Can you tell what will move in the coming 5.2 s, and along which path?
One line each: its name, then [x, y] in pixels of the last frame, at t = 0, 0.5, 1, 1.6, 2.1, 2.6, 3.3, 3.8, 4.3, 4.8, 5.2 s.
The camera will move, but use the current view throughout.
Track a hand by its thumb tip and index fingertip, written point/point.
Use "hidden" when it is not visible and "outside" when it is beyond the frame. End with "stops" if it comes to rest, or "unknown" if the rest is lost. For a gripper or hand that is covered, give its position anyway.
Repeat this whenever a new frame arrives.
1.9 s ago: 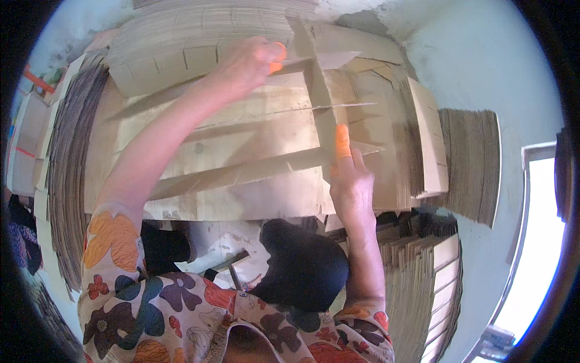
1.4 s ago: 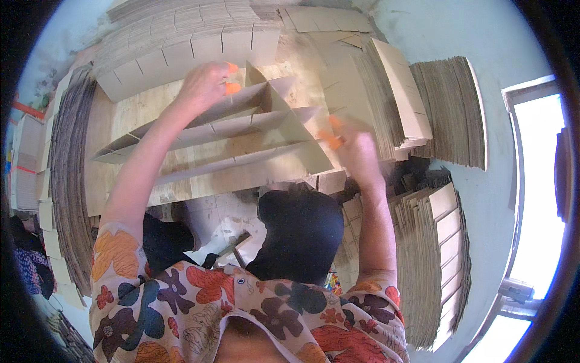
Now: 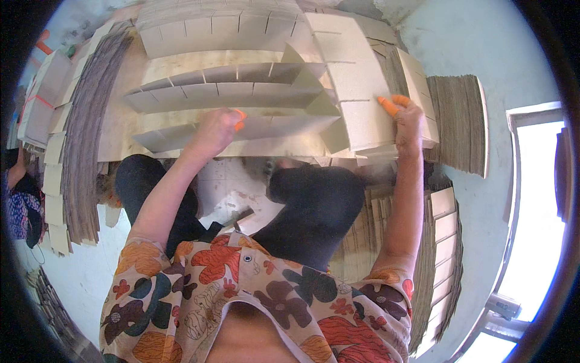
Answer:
slotted cardboard divider grid: [234, 98] [223, 98] [220, 98] [211, 99] [213, 108] [225, 105] [224, 105] [219, 105] [215, 108] [203, 108] [202, 103]
short slotted cardboard strip: [353, 80] [378, 74] [313, 79] [310, 80] [306, 80] [306, 85] [294, 104] stops
short slotted cardboard strip: hidden [319, 92] [319, 92] [319, 92] [319, 92] [319, 92] [319, 92] [337, 93] [350, 59] [270, 84] [263, 89]
left hand: [240, 124]/[241, 117] [250, 131]/[246, 112] [259, 130]/[260, 119] [258, 89]/[256, 81] [254, 88]/[250, 85] [242, 67]/[244, 66] [245, 63]/[246, 52] [204, 119]/[202, 105] [225, 128]/[223, 112] [230, 126]/[231, 123] [237, 121]/[237, 116]
right hand: [380, 99]/[390, 99] [397, 97]/[402, 94] [342, 100]/[349, 76] [338, 108]/[343, 95] [337, 112]/[343, 97] [335, 117]/[337, 100] [337, 100]/[342, 87] [361, 109]/[364, 113] [373, 83]/[385, 65] [292, 101]/[293, 75] [279, 97]/[278, 80]

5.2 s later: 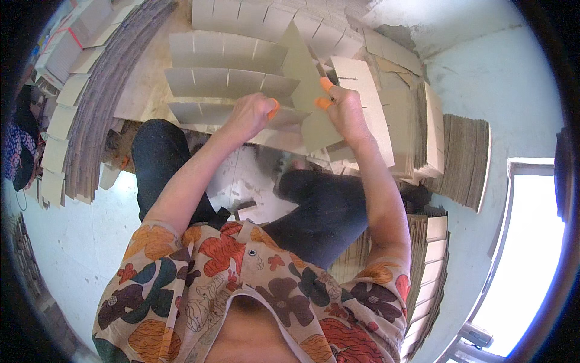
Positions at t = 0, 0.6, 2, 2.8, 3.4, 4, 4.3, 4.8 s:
slotted cardboard divider grid: [245, 86] [247, 87] [274, 103] [256, 100] stops
short slotted cardboard strip: [306, 89] [302, 93] [301, 106] [301, 106] [301, 106] hidden hidden hidden
short slotted cardboard strip: [367, 104] [367, 104] [372, 115] [356, 93] [368, 78] [294, 84] [289, 85] [280, 91]
short slotted cardboard strip: hidden hidden hidden [316, 113] [223, 67] [171, 75] [186, 80] [187, 81]
left hand: [272, 112]/[274, 108] [270, 110]/[274, 107] [267, 120]/[268, 107] [282, 118]/[277, 100] [193, 88]/[189, 82] [159, 113]/[156, 107] [168, 112]/[165, 107] [169, 112]/[167, 106]
right hand: [319, 100]/[323, 84] [322, 98]/[325, 95] [384, 129]/[389, 131] [377, 99]/[373, 104] [379, 90]/[384, 91] [314, 88]/[324, 65] [306, 87]/[315, 61] [296, 92]/[296, 74]

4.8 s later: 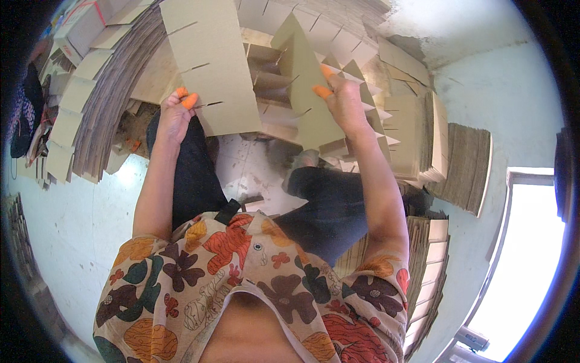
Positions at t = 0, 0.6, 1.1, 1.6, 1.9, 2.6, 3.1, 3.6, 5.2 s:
slotted cardboard divider grid: [285, 91] [285, 91] [275, 91] [284, 94] [291, 93] [299, 94] [313, 97] [311, 99] [282, 91]
short slotted cardboard strip: [372, 118] [372, 118] [372, 118] [372, 118] [372, 118] [375, 119] [383, 121] [384, 124] [358, 99]
short slotted cardboard strip: [305, 86] [291, 89] hidden hidden hidden [293, 87] [292, 93] stops
short slotted cardboard strip: [213, 68] [217, 65] [296, 69] [286, 69] [271, 78] [260, 88] [255, 83] [256, 85] [262, 79]
short slotted cardboard strip: hidden hidden hidden hidden hidden hidden [402, 129] [404, 131] [231, 75]
left hand: [192, 96]/[191, 90] [193, 93]/[189, 86] [246, 104]/[247, 92] [246, 102]/[248, 102] [247, 103]/[248, 99] [245, 103]/[249, 99] [240, 101]/[241, 94] [240, 102]/[244, 95] [213, 97]/[218, 95]
right hand: [320, 89]/[321, 72] [286, 98]/[299, 80] [321, 108]/[332, 72] [301, 100]/[310, 68] [285, 104]/[288, 80] [281, 107]/[290, 88] [403, 160]/[414, 157] [412, 158]/[418, 157] [246, 104]/[248, 99]

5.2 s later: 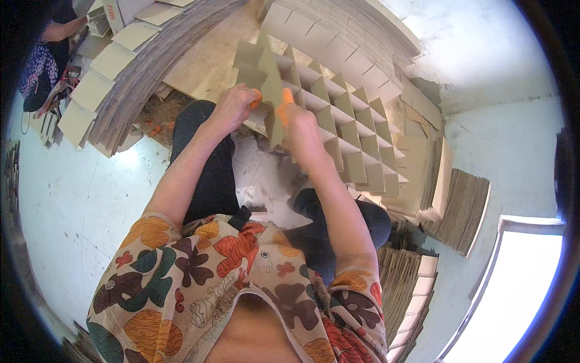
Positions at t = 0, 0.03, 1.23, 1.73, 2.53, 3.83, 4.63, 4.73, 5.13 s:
slotted cardboard divider grid: [317, 113] [318, 113] [322, 111] [306, 86] hidden hidden hidden hidden hidden
bundle of long slotted cardboard strips: hidden hidden [370, 4] [370, 4] [370, 4] [370, 4] [370, 4] [385, 30] [378, 17]
left hand: [249, 103]/[254, 102] [250, 103]/[255, 102] [291, 83]/[304, 76] [287, 81]/[294, 80] [155, 44]/[152, 26] [337, 33]/[343, 19] [344, 40]/[343, 28] [343, 40]/[343, 28] [343, 30]/[340, 20]
right hand: [281, 118]/[284, 114] [280, 120]/[282, 115] [335, 125]/[349, 116] [346, 117]/[356, 106] [410, 166]/[412, 163] [428, 59]/[422, 69] [426, 55]/[416, 64] [423, 55]/[414, 64] [411, 48]/[407, 47]

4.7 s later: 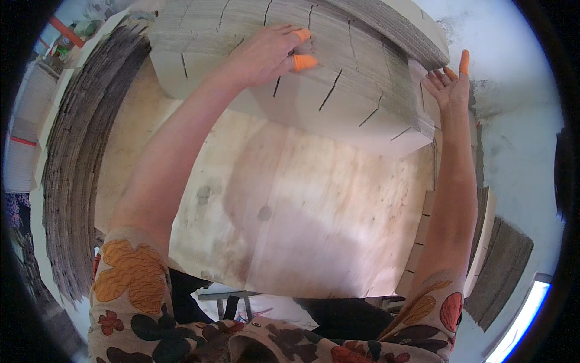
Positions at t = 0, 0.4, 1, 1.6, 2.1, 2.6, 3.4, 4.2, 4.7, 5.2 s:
bundle of long slotted cardboard strips: [394, 23] outside [345, 64] [300, 149] [277, 142] [303, 140] [335, 144] [306, 118] [292, 112] [292, 112]
left hand: [312, 61]/[307, 33] [305, 41]/[297, 20] [289, 137]/[269, 93] [247, 190]/[239, 191] [257, 193]/[248, 179] [278, 152]/[271, 89] [254, 145]/[253, 123] [256, 146]/[247, 145] [251, 156]/[249, 153] [258, 177]/[250, 168]
right hand: [463, 54]/[443, 66] [447, 49]/[437, 45] [452, 178]/[456, 151] [399, 190]/[415, 165] [353, 114]/[377, 93] [338, 166]/[376, 123] [393, 178]/[394, 175] [337, 172]/[339, 176] [330, 186]/[337, 193] [399, 180]/[390, 175]

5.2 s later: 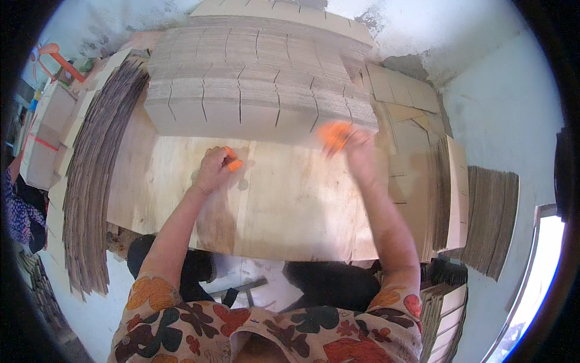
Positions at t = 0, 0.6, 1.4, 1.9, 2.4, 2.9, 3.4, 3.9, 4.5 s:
bundle of long slotted cardboard strips: [285, 16] [285, 16] [281, 14] [266, 19] [275, 15] [272, 102] [265, 134] [259, 125] [271, 124]
left hand: [237, 164]/[230, 159] [238, 152]/[232, 143] [240, 150]/[235, 142] [241, 149]/[237, 141] [243, 143]/[239, 134] [214, 138]/[223, 139] [225, 167]/[220, 175] [230, 154]/[224, 154] [259, 133]/[255, 95]
right hand: [332, 132]/[325, 132] [379, 28]/[385, 49] [377, 10]/[375, 17] [362, 27]/[360, 30] [418, 71]/[414, 58] [391, 137]/[388, 119] [337, 181]/[338, 186] [310, 166]/[316, 167] [309, 141]/[338, 109]

